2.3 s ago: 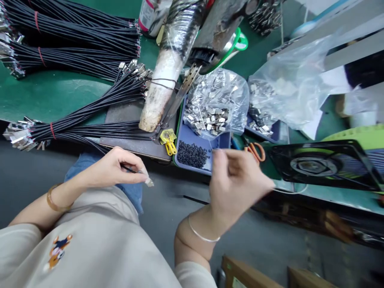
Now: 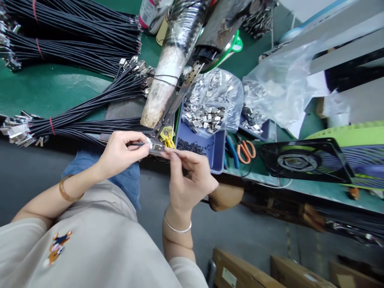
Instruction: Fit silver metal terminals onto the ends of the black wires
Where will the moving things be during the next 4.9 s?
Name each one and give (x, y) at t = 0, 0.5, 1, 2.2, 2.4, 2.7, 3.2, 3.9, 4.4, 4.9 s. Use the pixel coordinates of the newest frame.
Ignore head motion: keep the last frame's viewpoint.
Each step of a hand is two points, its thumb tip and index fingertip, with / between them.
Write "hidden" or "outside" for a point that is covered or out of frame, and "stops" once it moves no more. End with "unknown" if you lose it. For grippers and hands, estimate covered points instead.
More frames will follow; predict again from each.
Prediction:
black wire: hidden hidden hidden (94, 141) (94, 141) (138, 156) (134, 148) (135, 143) (136, 139) (138, 137)
silver metal terminal: (157, 147) (157, 139) (157, 143) hidden hidden hidden hidden hidden hidden hidden
silver metal terminal: hidden hidden hidden (202, 143) (197, 153) (166, 146) (154, 147) (154, 147) (157, 139) (158, 137)
left hand: (149, 147)/(149, 152) (150, 141)/(152, 145) (150, 142)/(153, 146) (136, 139)/(137, 143) (138, 140)/(139, 145) (151, 153)/(152, 159) (152, 152)/(149, 156) (150, 149)/(148, 151) (151, 141)/(150, 146) (154, 138)/(155, 142)
right hand: (171, 155)/(173, 152) (161, 146)/(162, 150) (162, 146)/(162, 151) (205, 139)/(208, 147) (202, 148)/(204, 156) (171, 151)/(168, 153) (156, 151)/(154, 153) (161, 159)/(160, 155) (158, 150)/(159, 155) (160, 147)/(160, 153)

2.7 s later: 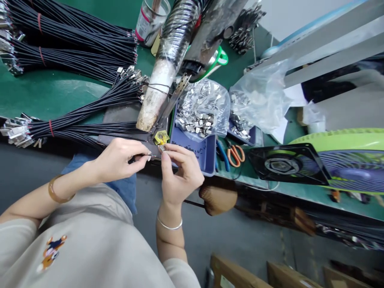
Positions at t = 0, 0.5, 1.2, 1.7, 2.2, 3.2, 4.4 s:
black wire: (134, 158) (131, 150) (131, 145) (133, 142) (135, 140) (134, 144) (135, 145)
silver metal terminal: (160, 149) (149, 150) (149, 149) (152, 142) (153, 140) (153, 144) (154, 144)
left hand: (146, 155)/(147, 161) (147, 154)/(145, 158) (145, 152)/(144, 153) (147, 144)/(146, 149) (149, 141)/(151, 145) (144, 145)/(149, 149) (147, 145)/(151, 148)
right hand: (165, 153)/(162, 155) (151, 153)/(149, 155) (156, 161)/(155, 157) (153, 152)/(154, 157) (155, 150)/(154, 155) stops

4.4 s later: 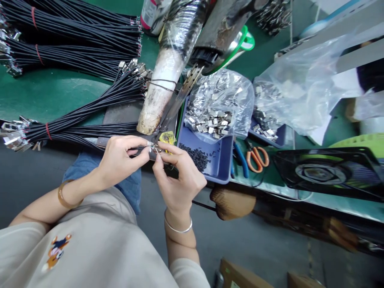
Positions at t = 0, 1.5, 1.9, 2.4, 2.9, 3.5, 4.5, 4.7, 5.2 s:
left hand: (148, 149)/(153, 152) (144, 149)/(149, 154) (146, 147)/(153, 151) (146, 150)/(150, 153) (147, 148)/(151, 150) (147, 149)/(152, 150) (142, 150)/(144, 156) stops

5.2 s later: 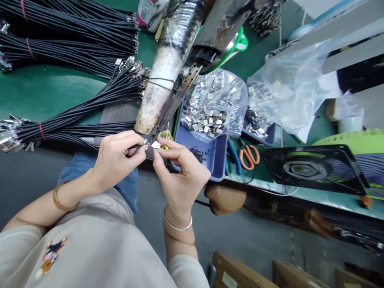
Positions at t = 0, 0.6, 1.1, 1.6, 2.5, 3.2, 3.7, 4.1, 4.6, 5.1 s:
black wire: (132, 150) (132, 154) (125, 154) (127, 150) (126, 158) (126, 153) (125, 149) (123, 155) (125, 158) (126, 158)
silver metal terminal: (155, 145) (154, 149) (149, 150) (151, 146) (142, 157) (145, 156) (149, 155) (147, 146) (145, 157) (144, 156)
left hand: (142, 145)/(143, 155) (142, 151)/(143, 159) (142, 153)/(144, 154) (141, 147)/(143, 148) (137, 157)/(139, 162) (134, 165)/(129, 174) (149, 159)/(135, 157) (141, 157)/(135, 157) (137, 158)/(133, 163) (136, 159)/(132, 164)
right hand: (156, 152)/(154, 158) (157, 155)/(154, 160) (153, 154)/(152, 160) (154, 150)/(151, 155) (145, 158)/(144, 160) (188, 144)/(189, 146) (196, 147)/(198, 152) (188, 154)/(187, 153) (153, 155)/(146, 161) (151, 156)/(145, 162)

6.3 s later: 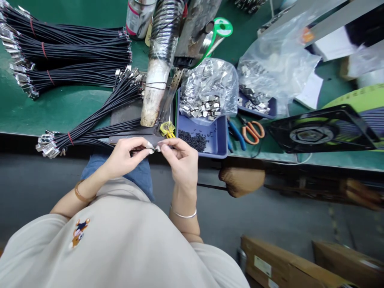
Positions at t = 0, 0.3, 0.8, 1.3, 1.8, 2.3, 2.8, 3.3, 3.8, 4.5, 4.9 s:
black wire: (137, 150) (136, 148) (137, 147) (141, 139) (141, 138) (142, 142) hidden hidden hidden hidden hidden
black wire: hidden hidden hidden hidden hidden hidden hidden (103, 140) (137, 146) (140, 146) (138, 144)
silver metal terminal: (157, 148) (156, 148) (158, 145) (157, 139) (157, 137) (158, 141) hidden hidden hidden hidden hidden
silver metal terminal: hidden hidden hidden hidden hidden hidden hidden (197, 118) (196, 136) (157, 141) (158, 141)
left hand: (151, 151)/(151, 155) (154, 150)/(153, 154) (154, 147)/(150, 151) (154, 140)/(153, 143) (154, 136)/(154, 140) (154, 142)/(154, 147) (141, 142)/(143, 144) (141, 138)/(141, 142) (150, 145)/(151, 147) (154, 145)/(153, 149) (156, 146)/(154, 148)
right hand: (160, 144)/(157, 148) (163, 147)/(157, 144) (167, 147)/(165, 145) (160, 142)/(163, 147) (160, 138)/(162, 142) (165, 143)/(167, 146) (197, 130)/(200, 131) (198, 121)/(202, 122) (199, 129)/(205, 135) (158, 144)/(156, 148) (166, 150)/(161, 149)

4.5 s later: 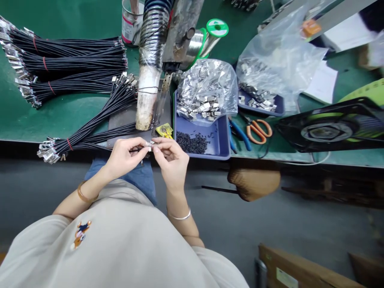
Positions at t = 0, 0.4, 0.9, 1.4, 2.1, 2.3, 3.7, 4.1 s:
black wire: (136, 150) (133, 148) (135, 145) (136, 142) (136, 144) (136, 146) (136, 142) (138, 143)
left hand: (149, 149)/(149, 153) (150, 149)/(150, 151) (149, 146)/(148, 148) (150, 141)/(151, 143) (150, 143)/(151, 145) (149, 145)/(152, 147) (149, 140)/(152, 141) (148, 143)/(152, 146)
right hand: (153, 147)/(152, 151) (160, 153)/(155, 152) (156, 151)/(156, 153) (156, 147)/(154, 154) (155, 149)/(153, 154) (157, 146)/(157, 151) (156, 144)/(156, 150) (158, 146)/(157, 152)

